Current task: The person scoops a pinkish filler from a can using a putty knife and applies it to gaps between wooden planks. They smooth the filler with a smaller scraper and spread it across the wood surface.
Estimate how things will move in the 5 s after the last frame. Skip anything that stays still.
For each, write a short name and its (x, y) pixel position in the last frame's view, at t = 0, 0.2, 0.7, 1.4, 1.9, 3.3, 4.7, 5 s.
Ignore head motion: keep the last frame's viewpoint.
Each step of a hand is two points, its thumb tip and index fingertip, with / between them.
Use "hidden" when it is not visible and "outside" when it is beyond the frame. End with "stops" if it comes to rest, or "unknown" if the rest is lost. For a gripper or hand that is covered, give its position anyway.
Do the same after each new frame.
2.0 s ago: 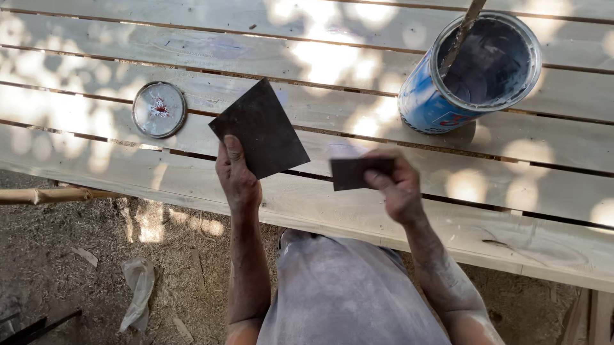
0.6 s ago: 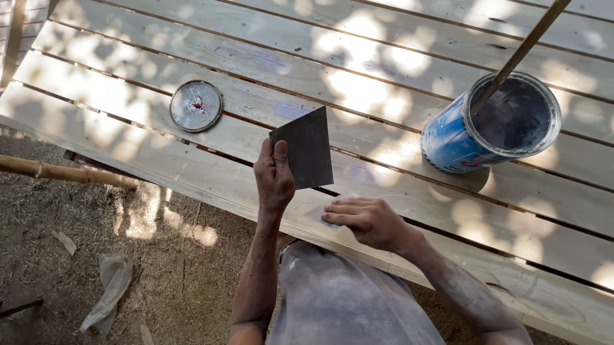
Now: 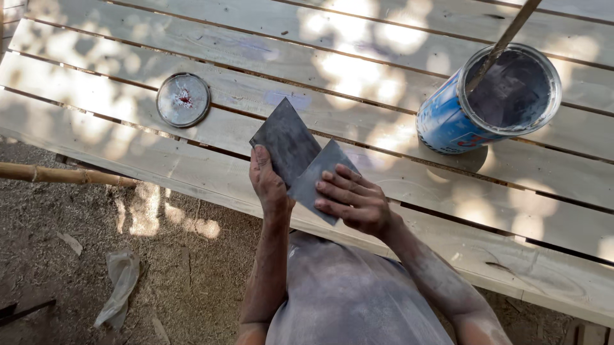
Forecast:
large dark metal scraper plate: (286, 142) (286, 152) (283, 148) (388, 95) (478, 17) (545, 45) (538, 98) (557, 112)
small dark metal scraper plate: (324, 182) (362, 156) (370, 171) (358, 90) outside outside (545, 42) (569, 56)
long wooden stirring stick: (503, 43) (503, 43) (503, 43) (503, 43) (552, 134) (557, 179) (531, 206) (523, 220)
blue can of filler: (491, 101) (491, 101) (491, 101) (491, 101) (491, 101) (500, 143) (512, 156) (522, 169)
left hand: (254, 148)/(269, 135) (258, 153)/(272, 143) (268, 140)/(274, 133) (370, 93)/(377, 93) (458, 0)/outside (517, 40)/(522, 51) (515, 97)/(505, 108) (536, 114)/(524, 122)
right hand: (336, 196)/(326, 192) (368, 158)/(355, 146) (376, 171)/(370, 159) (514, 11)/outside (540, 141)/(543, 127) (521, 188)/(533, 167) (540, 208)/(540, 204) (529, 223)/(529, 219)

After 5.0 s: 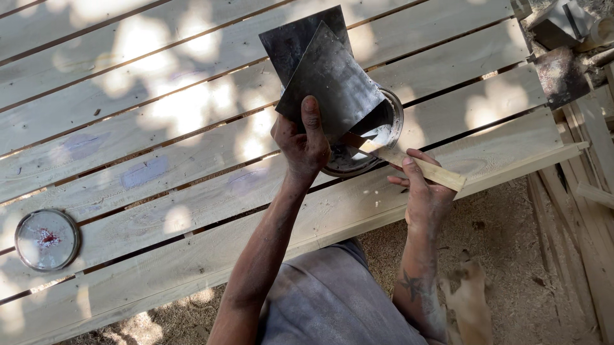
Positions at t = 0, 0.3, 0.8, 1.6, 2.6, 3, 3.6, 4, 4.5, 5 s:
large dark metal scraper plate: (329, 84) (347, 82) (294, 47) (204, 77) (268, 62) (251, 67) (225, 59) (234, 65) (261, 86) (254, 88)
small dark metal scraper plate: (293, 40) (313, 37) (242, 4) (171, 94) (226, 63) (213, 70) (192, 76) (180, 59) (205, 58) (189, 69)
long wooden stirring stick: (403, 161) (403, 165) (415, 145) (414, 117) (438, 94) (368, 145) (436, 129) (373, 158) (339, 151) (338, 186)
blue can of filler: (360, 131) (373, 132) (344, 101) (291, 103) (291, 103) (291, 103) (291, 103) (291, 103) (304, 111) (317, 135)
left hand: (312, 103)/(318, 106) (331, 99)/(335, 100) (273, 60)/(279, 48) (184, 91)/(193, 75) (235, 58)/(254, 61) (221, 67)/(238, 62) (200, 67)/(215, 57) (201, 76)/(218, 65) (228, 97)/(246, 85) (224, 106)/(243, 92)
right hand: (409, 158)/(411, 151) (409, 163)/(409, 155) (446, 159)/(445, 149) (473, 134)/(467, 123) (505, 120)/(501, 109) (418, 189)/(414, 183) (475, 142)/(465, 133) (382, 170)/(380, 161) (337, 156)/(329, 144) (345, 206)/(336, 189)

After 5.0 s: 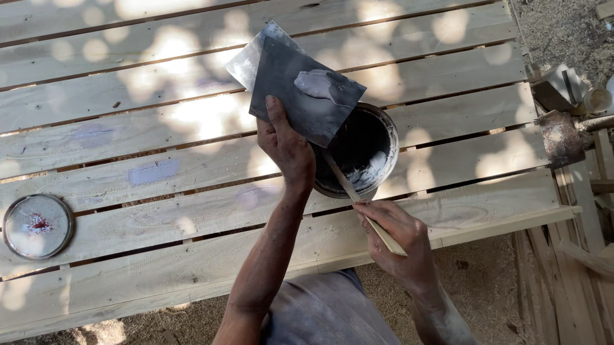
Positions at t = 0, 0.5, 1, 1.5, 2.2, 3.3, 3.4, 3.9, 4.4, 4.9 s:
large dark metal scraper plate: (305, 92) (331, 103) (340, 101) (351, 98) (307, 44) (293, 69) (294, 70) (308, 73) (271, 89) (246, 186)
small dark metal scraper plate: (248, 60) (292, 61) (299, 58) (310, 56) (261, 18) (255, 66) (256, 66) (261, 49) (225, 72) (213, 154)
long wooden stirring stick: (361, 203) (395, 209) (411, 207) (399, 209) (427, 179) (411, 186) (404, 191) (436, 236) (475, 171) (360, 101)
blue can of filler: (352, 150) (360, 161) (369, 159) (373, 154) (332, 81) stops
left hand: (273, 103)/(292, 93) (302, 103)/(320, 105) (311, 101)/(329, 103) (320, 100)/(338, 101) (270, 42)/(286, 38) (266, 63)/(283, 67) (269, 64)/(287, 72) (280, 67)/(297, 85) (241, 99)/(255, 87) (214, 187)/(226, 175)
right hand: (363, 224)/(359, 206) (383, 211)/(384, 199) (409, 208)/(409, 198) (401, 207)/(402, 200) (460, 210)/(462, 202) (447, 223)/(447, 217) (437, 233)/(434, 226) (467, 277)/(457, 253) (514, 181)/(516, 171) (383, 188)/(385, 168)

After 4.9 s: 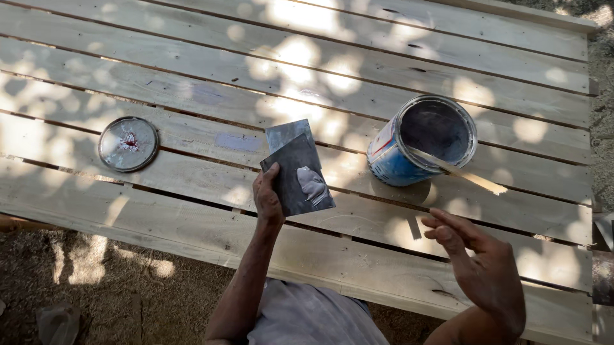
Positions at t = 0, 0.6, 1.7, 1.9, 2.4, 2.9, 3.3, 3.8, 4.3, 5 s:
large dark metal scraper plate: (298, 176) (159, 234) (77, 213) (82, 203) (110, 176) (109, 176) (95, 175) (106, 179) (109, 175) (104, 171)
small dark metal scraper plate: (287, 136) (129, 199) (150, 142) (148, 144) (152, 147) (154, 150) (150, 142) (156, 151) (145, 149) (153, 146)
left hand: (272, 163)/(285, 159) (127, 239)/(143, 227) (57, 203)/(74, 204) (61, 191)/(83, 190) (93, 167)/(115, 167) (93, 169)/(114, 168) (77, 173)/(94, 171) (89, 173)/(109, 173) (96, 172)/(108, 177) (87, 171)/(103, 175)
right hand: (440, 231)/(440, 217) (136, 192)/(151, 155) (146, 134)/(149, 128) (142, 136)/(148, 127) (147, 143)/(158, 136) (148, 147)/(159, 140) (144, 141)/(154, 136) (150, 147)/(162, 140) (141, 146)/(150, 141) (146, 144)/(159, 136)

